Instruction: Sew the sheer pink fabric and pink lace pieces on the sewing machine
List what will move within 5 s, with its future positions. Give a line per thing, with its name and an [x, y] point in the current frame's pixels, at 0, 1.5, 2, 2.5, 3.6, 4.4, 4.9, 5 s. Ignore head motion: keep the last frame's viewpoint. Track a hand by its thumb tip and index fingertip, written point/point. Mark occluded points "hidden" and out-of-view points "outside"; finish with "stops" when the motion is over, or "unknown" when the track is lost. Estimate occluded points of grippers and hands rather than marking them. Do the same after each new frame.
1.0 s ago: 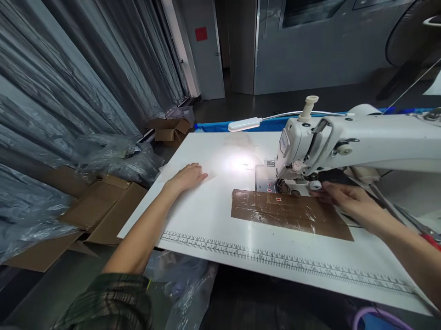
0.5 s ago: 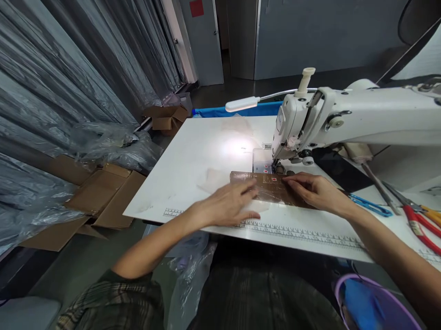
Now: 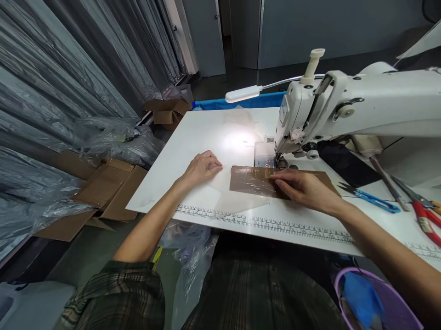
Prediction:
sheer pink fabric piece: [245, 183] [241, 159] [229, 159] [234, 164] [246, 163] [243, 163] [259, 186] [266, 196]

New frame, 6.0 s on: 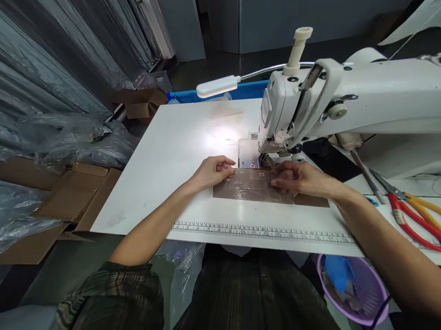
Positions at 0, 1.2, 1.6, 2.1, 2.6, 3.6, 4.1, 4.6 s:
sheer pink fabric piece: [252, 191] [253, 186] [273, 208] [257, 254] [240, 180] [237, 176] [251, 218] [269, 257]
left hand: [235, 173]/[235, 169] [231, 157]/[224, 159] [274, 215]/[277, 217] [247, 232]/[239, 231] [211, 132]/[207, 135] [209, 129]/[207, 122] [270, 190]/[259, 206] [258, 243]/[276, 224]
right hand: [269, 183]/[271, 178] [272, 163]/[278, 172] [259, 189]/[264, 203] [284, 244]/[264, 240] [270, 173]/[269, 183] [268, 178]/[271, 183] [256, 212]/[252, 210] [299, 245]/[280, 238]

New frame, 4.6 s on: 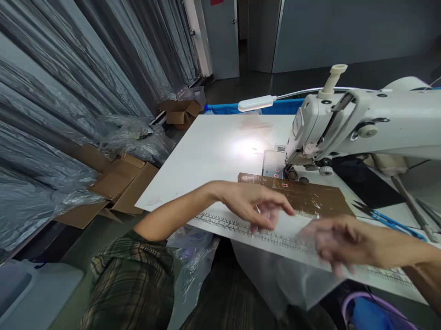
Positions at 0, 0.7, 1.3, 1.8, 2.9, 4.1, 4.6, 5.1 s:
sheer pink fabric piece: [286, 257] [274, 195] [274, 184] [273, 186] [277, 183] [262, 178] [260, 178] [264, 184]
left hand: [278, 236]/[297, 226] [253, 178]/[253, 169] [252, 172]/[254, 164] [248, 171]/[251, 165] [254, 174]/[259, 168] [223, 124]/[227, 122] [222, 121]/[221, 115] [235, 151]/[240, 150]

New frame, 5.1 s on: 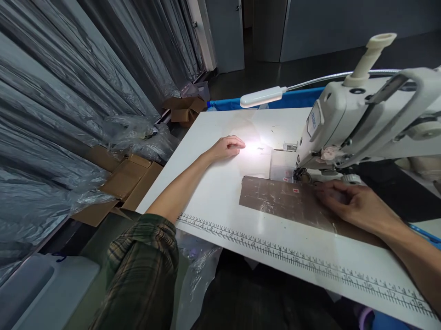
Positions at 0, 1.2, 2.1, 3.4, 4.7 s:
sheer pink fabric piece: [272, 188] [292, 207] [270, 200] stops
left hand: [239, 152]/[245, 151] [274, 208]/[283, 195] [267, 194]/[267, 173] [256, 224]/[274, 218] [276, 246]/[277, 235]
right hand: [317, 196]/[315, 193] [319, 201]/[316, 194] [295, 208]/[281, 199] [302, 206]/[286, 195] [301, 209]/[282, 193]

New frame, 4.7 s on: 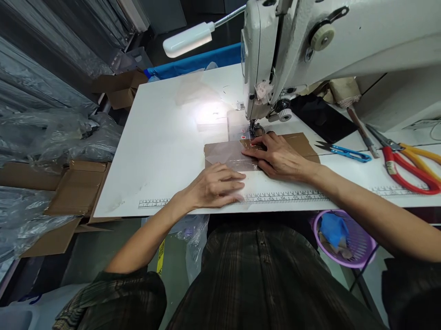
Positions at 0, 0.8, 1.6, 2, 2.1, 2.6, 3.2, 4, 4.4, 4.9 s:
sheer pink fabric piece: [231, 163] [233, 162] [233, 162] [232, 161] [233, 160] [231, 160] [237, 161] [239, 159] [240, 160] [240, 155]
left hand: [242, 197]/[242, 189] [240, 190]/[241, 183] [241, 191]/[243, 189] [241, 191]/[242, 190] [241, 191]/[242, 190] [243, 199]/[242, 185] [247, 156]/[248, 147] [247, 148]/[249, 136] [246, 150]/[247, 141] [246, 146]/[250, 132]
right hand: [258, 160]/[242, 152] [261, 160]/[243, 152] [262, 154]/[244, 152] [262, 159]/[246, 159] [263, 159]/[246, 159] [263, 167]/[247, 167] [263, 164]/[247, 163] [265, 157]/[249, 152] [263, 157]/[249, 151] [262, 155]/[249, 146]

